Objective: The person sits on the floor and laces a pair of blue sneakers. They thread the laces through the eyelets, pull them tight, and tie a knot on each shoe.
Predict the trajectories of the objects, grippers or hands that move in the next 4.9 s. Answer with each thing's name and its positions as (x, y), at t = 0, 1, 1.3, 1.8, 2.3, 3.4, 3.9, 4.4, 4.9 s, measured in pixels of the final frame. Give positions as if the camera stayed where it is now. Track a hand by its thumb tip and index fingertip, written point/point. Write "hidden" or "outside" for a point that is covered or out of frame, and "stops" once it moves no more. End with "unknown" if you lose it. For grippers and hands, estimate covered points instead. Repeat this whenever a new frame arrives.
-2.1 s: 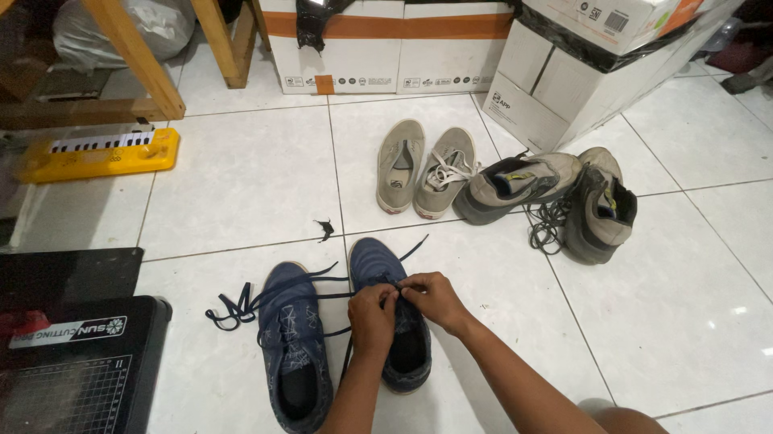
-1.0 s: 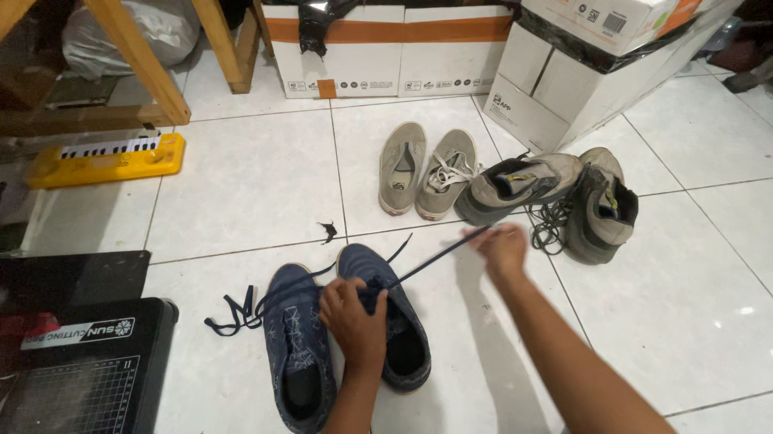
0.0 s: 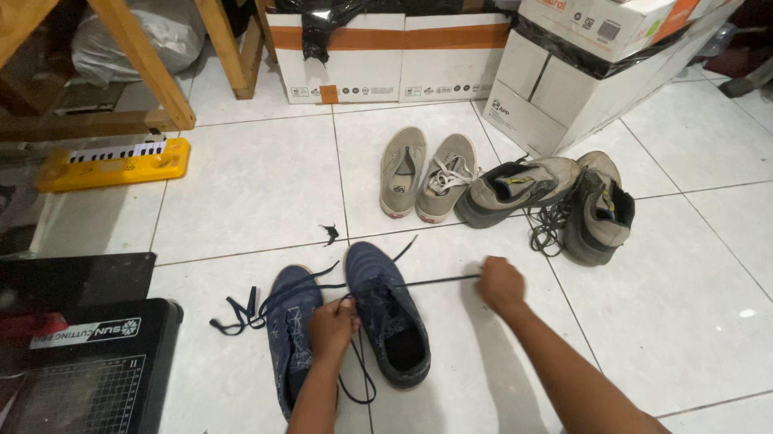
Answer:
navy shoelace: (389, 288) (390, 293) (389, 291) (382, 302) (381, 302) (383, 300) (298, 264) (333, 291) (344, 268)
left hand: (351, 299)/(359, 308) (367, 293)/(359, 292) (399, 320)/(377, 295) (379, 313)/(374, 299) (379, 310)/(378, 298) (375, 298)/(372, 299) (142, 205)/(153, 195) (281, 243)/(294, 246) (325, 234)/(348, 245)
right hand: (484, 282)/(488, 276) (408, 285)/(412, 276) (393, 284)/(388, 280) (389, 300)/(389, 295) (387, 299)/(389, 298) (389, 304)/(383, 290) (403, 317)/(391, 305) (358, 318)/(354, 308) (346, 255)/(343, 257)

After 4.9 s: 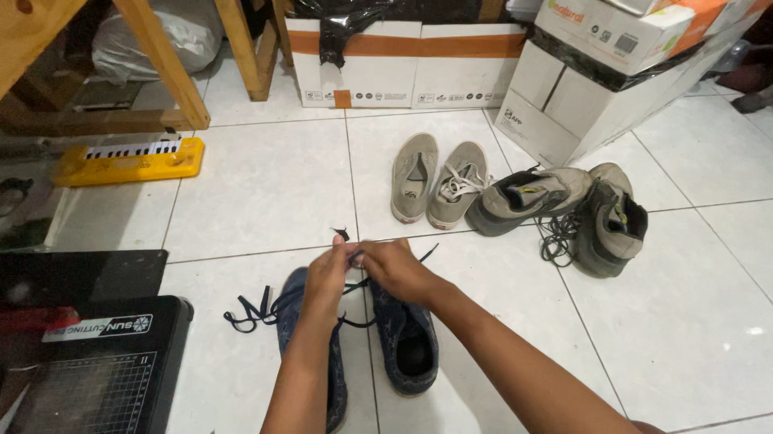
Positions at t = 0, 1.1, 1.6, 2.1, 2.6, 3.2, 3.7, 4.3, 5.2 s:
navy shoelace: (358, 271) (354, 301) (407, 304) (411, 300) (407, 300) (418, 291) (407, 301) stops
left hand: (340, 237)/(361, 248) (312, 220)/(330, 223) (406, 301)/(402, 295) (411, 304)/(397, 300) (409, 302)/(396, 305) (409, 311)/(391, 288) (414, 326)/(377, 303) (371, 304)/(365, 312) (394, 310)/(377, 308)
right hand: (361, 259)/(357, 260) (417, 288)/(404, 267) (415, 323)/(416, 305) (429, 304)/(417, 299) (419, 305)/(412, 296) (447, 275)/(444, 277) (418, 300)/(419, 292) (475, 287)/(475, 287) (439, 289)/(434, 286)

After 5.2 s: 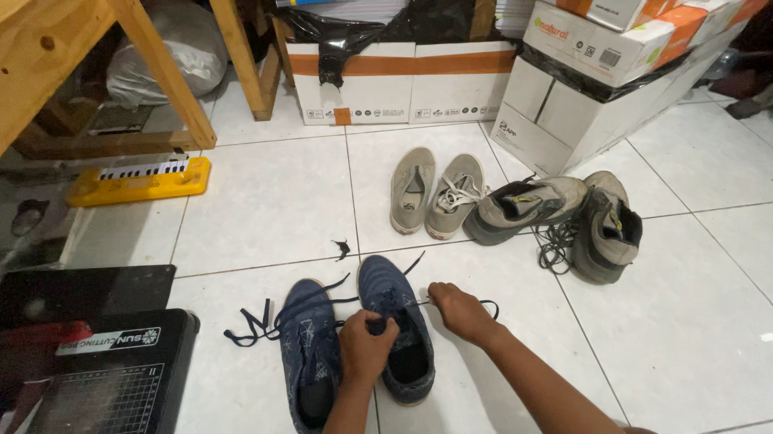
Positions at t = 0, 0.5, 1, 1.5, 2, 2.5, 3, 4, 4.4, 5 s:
navy shoelace: (408, 306) (393, 313) (389, 321) (388, 325) (391, 327) (391, 327) (368, 302) (351, 329) (367, 325) (356, 313)
left hand: (393, 319)/(376, 317) (390, 332)/(381, 320) (387, 331)/(383, 323) (385, 333)/(384, 324) (395, 340)/(386, 330) (384, 327)/(386, 327) (333, 288)/(337, 285) (322, 294)/(329, 301) (361, 310)/(362, 327) (271, 250)/(290, 256)
right hand: (437, 298)/(432, 295) (401, 307)/(399, 310) (396, 319)/(395, 317) (397, 321)/(398, 322) (401, 322)/(403, 323) (400, 332)/(399, 326) (408, 363)/(396, 322) (372, 333)/(376, 329) (377, 335)/(373, 329) (397, 333)/(395, 328)

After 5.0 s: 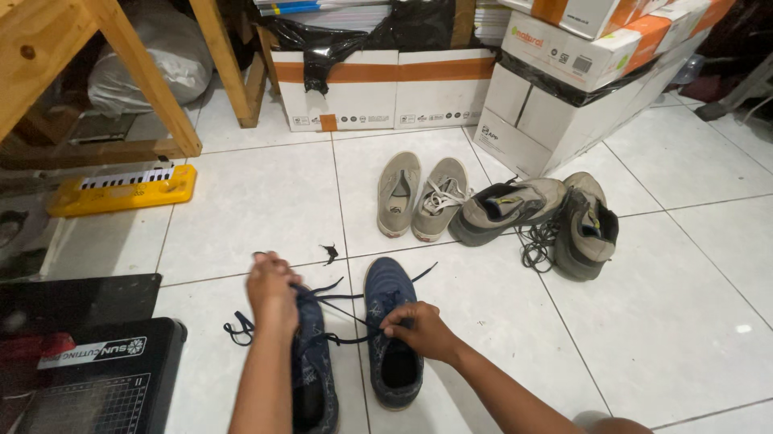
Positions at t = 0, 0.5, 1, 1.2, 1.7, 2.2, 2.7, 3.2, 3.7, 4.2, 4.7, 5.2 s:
navy shoelace: (345, 313) (346, 330) (410, 321) (415, 322) (416, 320) (409, 321) (408, 315) (420, 320) (397, 320) (401, 315) (378, 333) (372, 333)
left hand: (260, 253)/(279, 259) (272, 243)/(280, 240) (413, 324)/(407, 320) (415, 325)/(410, 322) (416, 325)/(415, 323) (409, 326)/(408, 320) (404, 339)/(395, 306) (396, 340)/(376, 318) (358, 326)/(355, 339) (375, 332)/(351, 324) (377, 342)/(371, 334) (370, 344)/(364, 331)
right hand: (386, 332)/(384, 327) (403, 342)/(406, 304) (414, 324)/(411, 318) (422, 324)/(415, 320) (422, 328)/(414, 321) (414, 329)/(411, 322) (419, 307)/(416, 312) (435, 296)/(430, 286) (446, 319)/(438, 319) (440, 296)/(443, 281) (392, 330)/(390, 327) (385, 334)/(384, 333)

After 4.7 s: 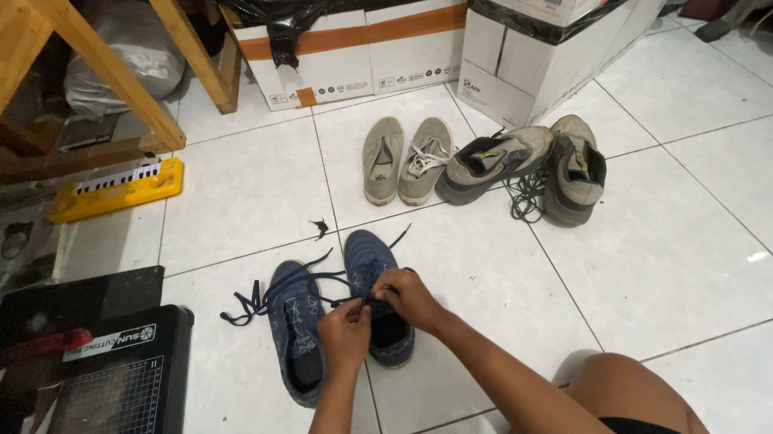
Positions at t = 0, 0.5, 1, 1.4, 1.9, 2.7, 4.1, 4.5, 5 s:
blue sneaker: (379, 298) (380, 295) (378, 296) (382, 295) (381, 294) (381, 291) (391, 287) (385, 293) (382, 294)
navy shoelace: (367, 298) (364, 299) (364, 300) (367, 294) (296, 272) (364, 281) (405, 285) (398, 288) (393, 289)
left hand: (368, 307)/(362, 300) (365, 309)/(359, 298) (369, 313)/(361, 299) (363, 299)/(363, 302) (171, 243)/(184, 246) (337, 277)/(342, 274) (410, 295)/(406, 292) (397, 302)/(392, 306) (395, 297)/(391, 301)
right hand: (380, 294)/(378, 292) (375, 298)/(374, 298) (372, 300)/(372, 301) (376, 309)/(365, 291) (395, 327)/(375, 297) (391, 297)/(393, 283) (422, 290)/(409, 285) (411, 290)/(406, 289) (403, 291)/(398, 292)

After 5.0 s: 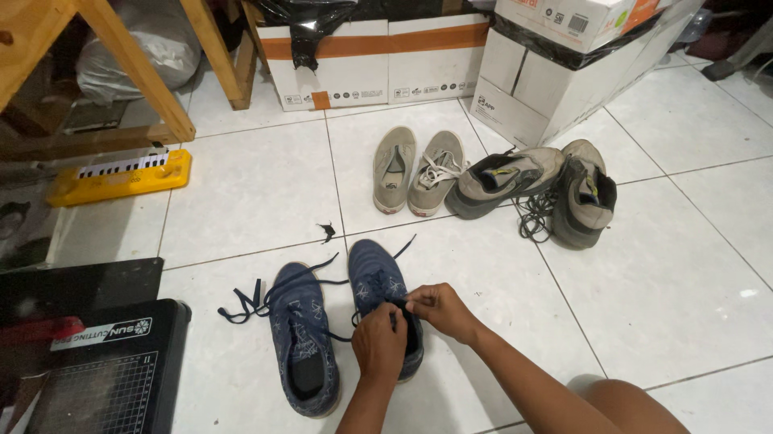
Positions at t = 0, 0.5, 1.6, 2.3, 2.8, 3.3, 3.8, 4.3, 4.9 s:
navy shoelace: (397, 303) (399, 303) (389, 308) (412, 283) (399, 300) (413, 289) (418, 287) (365, 283) (383, 321)
left hand: (399, 311)/(394, 315) (401, 311)/(397, 318) (384, 312)/(386, 314) (379, 326)/(359, 292) (382, 325)/(363, 305) (375, 328)/(363, 312) (366, 318)/(353, 317) (324, 267)/(341, 268) (379, 322)/(377, 318)
right hand: (407, 306)/(402, 305) (406, 307)/(403, 304) (395, 314)/(392, 307) (448, 262)/(444, 255) (408, 301)/(407, 302) (445, 267)/(444, 270) (462, 261)/(463, 264) (391, 267)/(384, 271) (388, 335)/(383, 321)

